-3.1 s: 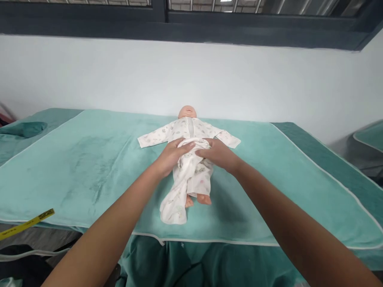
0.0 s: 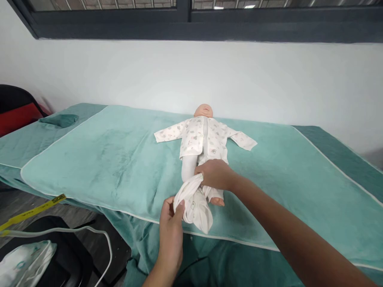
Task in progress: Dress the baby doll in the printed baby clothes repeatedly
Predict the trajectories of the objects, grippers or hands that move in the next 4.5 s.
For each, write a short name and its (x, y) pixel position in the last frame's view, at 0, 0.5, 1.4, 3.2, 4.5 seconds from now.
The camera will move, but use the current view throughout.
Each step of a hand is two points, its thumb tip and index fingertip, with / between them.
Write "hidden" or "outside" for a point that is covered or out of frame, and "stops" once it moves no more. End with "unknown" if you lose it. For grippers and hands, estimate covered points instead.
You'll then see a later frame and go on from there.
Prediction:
printed white baby pants: (197, 201) (200, 197) (195, 178) (198, 177) (198, 175)
left hand: (184, 200)/(183, 201) (187, 196)/(187, 192) (178, 161)/(180, 157) (162, 144)/(161, 144) (191, 146)/(190, 148)
right hand: (200, 181)/(202, 181) (198, 181)/(203, 182) (197, 174)/(202, 172) (251, 151)/(246, 153) (208, 167)/(208, 164)

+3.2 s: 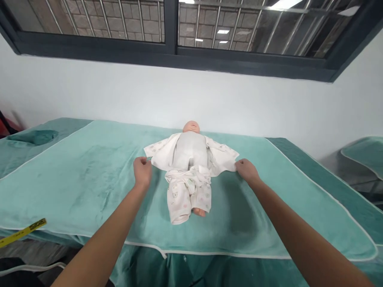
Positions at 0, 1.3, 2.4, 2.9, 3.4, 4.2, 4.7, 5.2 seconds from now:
printed white baby pants: (189, 190) (189, 188) (190, 181) (190, 184) stops
left hand: (152, 160)/(151, 159) (181, 160)/(180, 162) (177, 147)/(174, 149) (179, 152)/(179, 153) (178, 161)/(183, 157) (182, 151)/(179, 151) (178, 147)/(178, 145) (180, 143)/(178, 147)
right hand: (234, 161)/(231, 164) (198, 180)/(198, 176) (204, 146)/(206, 150) (205, 149)/(207, 154) (207, 155)/(207, 154) (204, 152)/(207, 147) (206, 148)/(206, 148) (198, 142)/(202, 143)

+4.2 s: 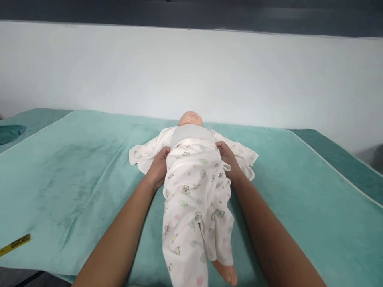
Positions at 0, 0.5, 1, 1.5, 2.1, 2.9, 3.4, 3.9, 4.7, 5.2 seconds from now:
printed white baby pants: (196, 203) (193, 203) (193, 201) (195, 193) (196, 189) stops
left hand: (179, 157)/(175, 156) (173, 150)/(173, 147) (176, 144)/(174, 150) (169, 142)/(170, 146) (169, 134)/(169, 142) (168, 149)/(173, 148) (181, 134)/(184, 133) (197, 135)/(196, 135) (180, 130)/(177, 132) (167, 150)/(170, 148)
right hand: (211, 157)/(215, 149) (214, 152)/(214, 151) (203, 142)/(208, 144) (198, 133)/(202, 137) (202, 132)/(205, 137) (212, 154)/(209, 155) (210, 153)/(211, 153) (212, 148)/(212, 149) (201, 136)/(204, 138) (210, 147)/(208, 147)

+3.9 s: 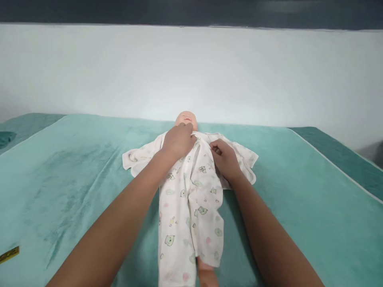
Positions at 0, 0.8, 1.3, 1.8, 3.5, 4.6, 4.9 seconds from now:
printed white baby pants: (190, 198) (188, 196) (190, 196) (192, 194) (191, 189) (184, 206) (185, 210)
left hand: (193, 137)/(191, 137) (175, 133)/(171, 135) (161, 154)/(165, 152) unknown
right hand: (209, 151)/(208, 152) (197, 138)/(200, 140) (207, 150)/(205, 150) (203, 157)/(200, 152) (210, 160)/(208, 156) outside outside

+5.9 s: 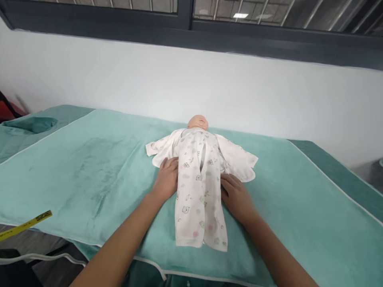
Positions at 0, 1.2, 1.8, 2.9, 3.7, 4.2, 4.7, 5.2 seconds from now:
printed white baby pants: (200, 183) (198, 180) (199, 197) stops
left hand: (180, 174)/(186, 170) (185, 172)/(184, 173) (165, 175)/(169, 177) (158, 152)/(159, 151) (170, 143)/(173, 144) (192, 158)/(197, 154) (195, 176)/(206, 170) (202, 185)/(209, 178)
right hand: (220, 185)/(214, 180) (207, 186)/(202, 179) (241, 196)/(229, 185) (203, 167)/(203, 172) (182, 139)/(186, 139) (184, 136)/(178, 133) (208, 136)/(204, 138) (202, 140)/(210, 140)

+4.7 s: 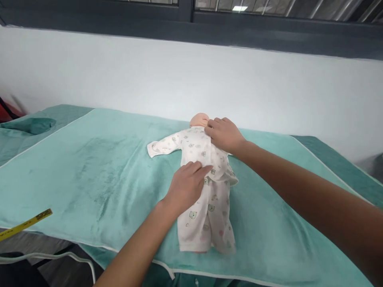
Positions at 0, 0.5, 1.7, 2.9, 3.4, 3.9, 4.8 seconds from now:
left hand: (200, 176)/(212, 169) (208, 185)/(216, 177) (196, 126)/(197, 130) (206, 125)/(205, 126) (207, 125)/(205, 128) (204, 127)/(203, 126) (204, 128)/(204, 129)
right hand: (211, 134)/(208, 136) (206, 139)/(214, 139) (213, 125)/(210, 128) (211, 126)/(208, 127) (210, 128)/(206, 129) (206, 132)/(203, 138) (208, 130)/(205, 132)

